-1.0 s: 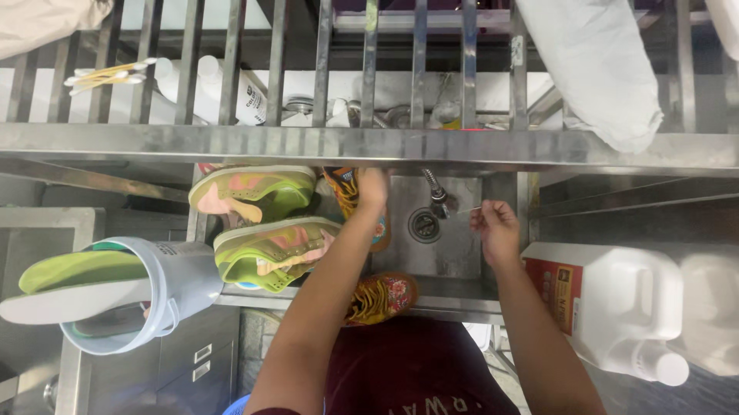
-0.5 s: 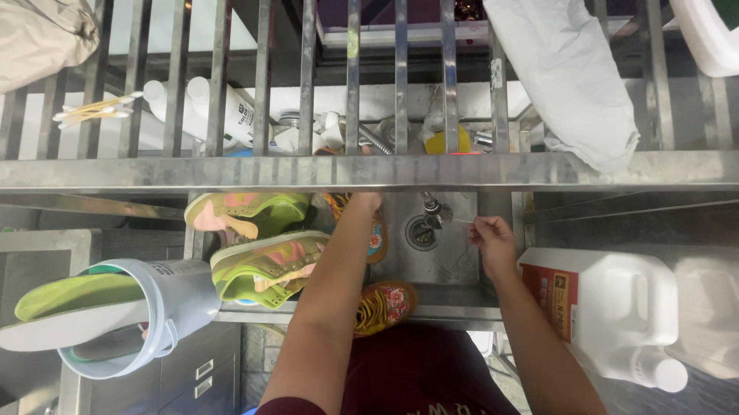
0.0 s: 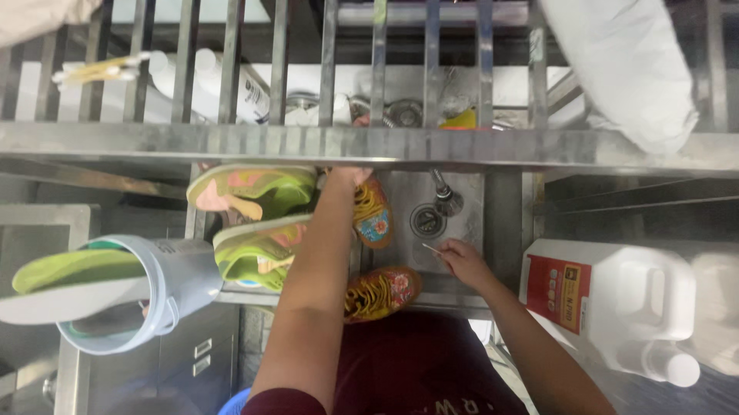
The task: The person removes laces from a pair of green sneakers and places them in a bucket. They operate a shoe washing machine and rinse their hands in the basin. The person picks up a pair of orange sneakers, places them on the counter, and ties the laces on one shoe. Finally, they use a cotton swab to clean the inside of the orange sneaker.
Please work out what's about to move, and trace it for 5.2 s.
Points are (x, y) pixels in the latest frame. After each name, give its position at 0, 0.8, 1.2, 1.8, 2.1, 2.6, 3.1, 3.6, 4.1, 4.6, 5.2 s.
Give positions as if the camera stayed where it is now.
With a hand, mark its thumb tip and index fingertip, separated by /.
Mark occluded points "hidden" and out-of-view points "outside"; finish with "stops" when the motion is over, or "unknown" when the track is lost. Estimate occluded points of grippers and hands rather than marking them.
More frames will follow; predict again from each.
orange sneaker with red floral toe: (376, 295) (360, 291) (362, 289) (364, 286) (363, 288) (364, 288) (363, 289) (362, 290) stops
cotton swab: (433, 249) (347, 295) (349, 297) (345, 298) (350, 301) (345, 307) (347, 291) (337, 310) (335, 307) (359, 300) (360, 314)
left hand: (371, 130)/(376, 124) (344, 311)/(329, 301) (340, 307)/(341, 296) (343, 304)/(342, 291) (342, 307)/(341, 293) (341, 308)/(341, 292) (339, 308)/(340, 292) (340, 311)/(339, 293) (342, 312)/(339, 293) (346, 331)/(333, 305) (340, 320)/(335, 311)
right hand: (443, 253)/(438, 255) (347, 298)/(347, 292) (351, 301)/(349, 296) (344, 303)/(345, 299) (347, 302)/(348, 297) (345, 308)/(345, 303) (348, 295)/(345, 293) (339, 314)/(339, 308) (337, 312)/(336, 305) (357, 302)/(359, 297) (364, 312)/(367, 306)

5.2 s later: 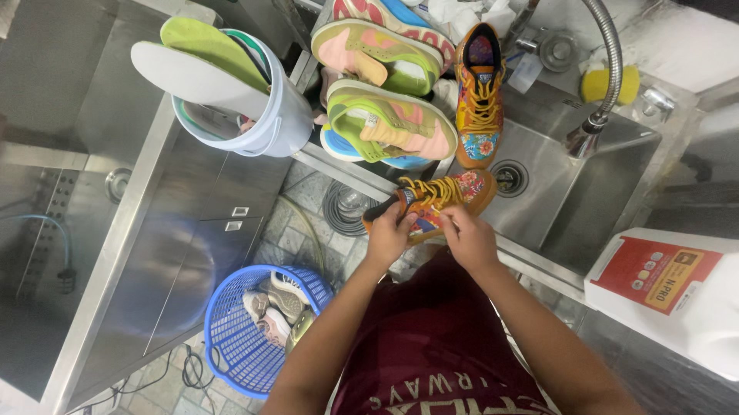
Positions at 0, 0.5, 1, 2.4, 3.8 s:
cotton swab: (440, 214) (432, 213) (497, 198) (489, 191) (476, 191)
left hand: (416, 213)/(412, 204) (414, 214)/(413, 202) (408, 209)/(408, 195) (401, 207)/(401, 195) (407, 203)/(402, 189)
right hand: (446, 213)/(449, 210) (436, 218)/(438, 214) (491, 195)/(495, 191) (481, 196)/(479, 184) (479, 203)/(479, 191)

